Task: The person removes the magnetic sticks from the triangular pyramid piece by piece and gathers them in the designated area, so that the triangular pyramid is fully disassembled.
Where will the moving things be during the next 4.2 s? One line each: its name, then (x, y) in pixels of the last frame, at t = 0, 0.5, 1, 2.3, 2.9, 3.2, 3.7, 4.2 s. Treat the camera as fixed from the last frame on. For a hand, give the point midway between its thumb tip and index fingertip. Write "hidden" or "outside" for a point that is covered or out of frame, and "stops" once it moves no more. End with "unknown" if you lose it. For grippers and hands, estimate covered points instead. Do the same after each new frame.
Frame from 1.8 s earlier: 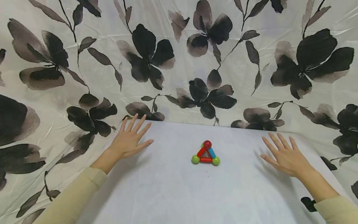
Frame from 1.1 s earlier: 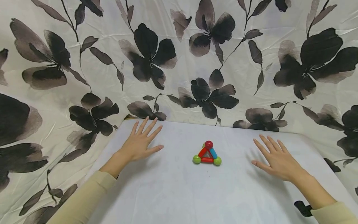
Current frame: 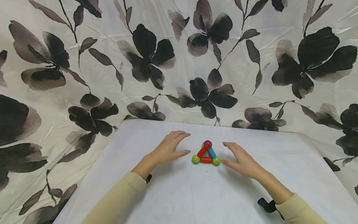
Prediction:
red magnetic ball: (208, 144) (208, 144) (207, 144) (199, 140) (186, 141) (183, 145) (182, 150) (182, 152)
blue magnetic stick: (212, 152) (212, 152) (211, 150) (217, 150) (220, 152) (222, 153) (225, 154) (225, 156)
red magnetic stick: (201, 152) (201, 152) hidden (197, 152) (191, 151) (190, 154) (190, 156) (190, 158)
red magnetic stick: hidden hidden hidden hidden (193, 143) (191, 146) (190, 148) (190, 150)
left hand: (185, 142) (198, 143) (205, 145) (196, 142) (185, 142) (180, 145) (179, 150) (178, 153)
right hand: (217, 151) (208, 151) (204, 152) (210, 150) (214, 152) (217, 153) (220, 155) (220, 156)

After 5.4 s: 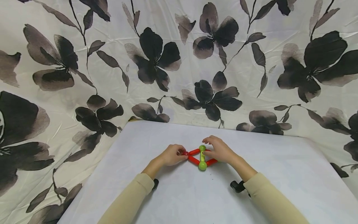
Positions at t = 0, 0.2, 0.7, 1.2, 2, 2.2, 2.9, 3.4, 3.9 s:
right hand: (197, 147) (193, 147) (189, 151) (187, 153) (188, 153) (188, 153) (187, 151) (191, 150) (188, 158)

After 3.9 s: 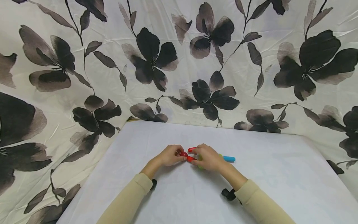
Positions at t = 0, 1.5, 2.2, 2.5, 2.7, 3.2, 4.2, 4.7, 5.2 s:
red magnetic ball: (183, 155) (182, 154) (184, 148) (190, 141) (193, 138) (199, 134) stops
left hand: (180, 155) (179, 154) (181, 148) (186, 141) (189, 138) (194, 134) (184, 136) (183, 157) (187, 163)
right hand: (186, 157) (187, 163) (193, 160) (196, 161) (197, 162) stops

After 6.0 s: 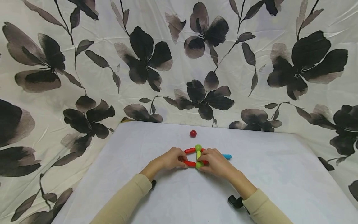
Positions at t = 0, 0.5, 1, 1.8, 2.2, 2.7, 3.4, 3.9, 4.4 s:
red magnetic stick: (190, 164) (188, 163) (171, 151) (150, 140) stops
left hand: (182, 164) (181, 164) (164, 152) (144, 141) (143, 141) (149, 141) (182, 152) stops
right hand: (192, 165) (193, 165) (193, 165) (193, 165) (193, 165) (194, 164) (195, 149) (193, 147) (192, 147)

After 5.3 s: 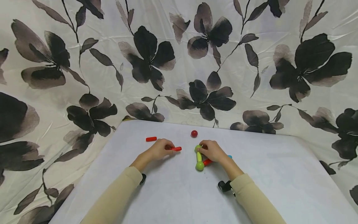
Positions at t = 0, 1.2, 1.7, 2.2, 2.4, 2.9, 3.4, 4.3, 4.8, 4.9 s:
green magnetic ball: (200, 166) (200, 166) (200, 166) (200, 166) (200, 166) (200, 166) (200, 165) (196, 163) (189, 161) (189, 160)
red magnetic stick: (176, 149) (142, 147) stops
left hand: (170, 151) (138, 147) (136, 148) (142, 145) (154, 147) (184, 161) (193, 167) (192, 164) (186, 161) (185, 161)
right hand: (193, 147) (193, 147) (194, 147) (204, 151) (204, 156) (200, 163) (199, 163) stops

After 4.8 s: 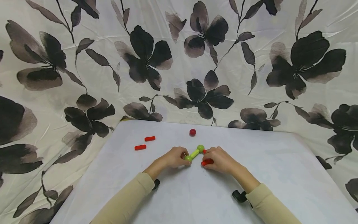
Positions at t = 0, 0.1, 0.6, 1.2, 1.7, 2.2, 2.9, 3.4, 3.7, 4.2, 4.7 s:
green magnetic ball: (188, 159) (188, 159) (188, 159) (187, 159) (187, 160) (187, 162) (186, 163) (184, 151) (184, 142) (186, 134) (186, 132)
left hand: (184, 160) (184, 159) (184, 160) (184, 160) (184, 162) (183, 164) (183, 164) (180, 151) (180, 143) (181, 135) (182, 132)
right hand: (198, 164) (197, 164) (191, 154) (188, 156) (188, 156) (187, 158) (189, 158) (190, 159) (194, 154) stops

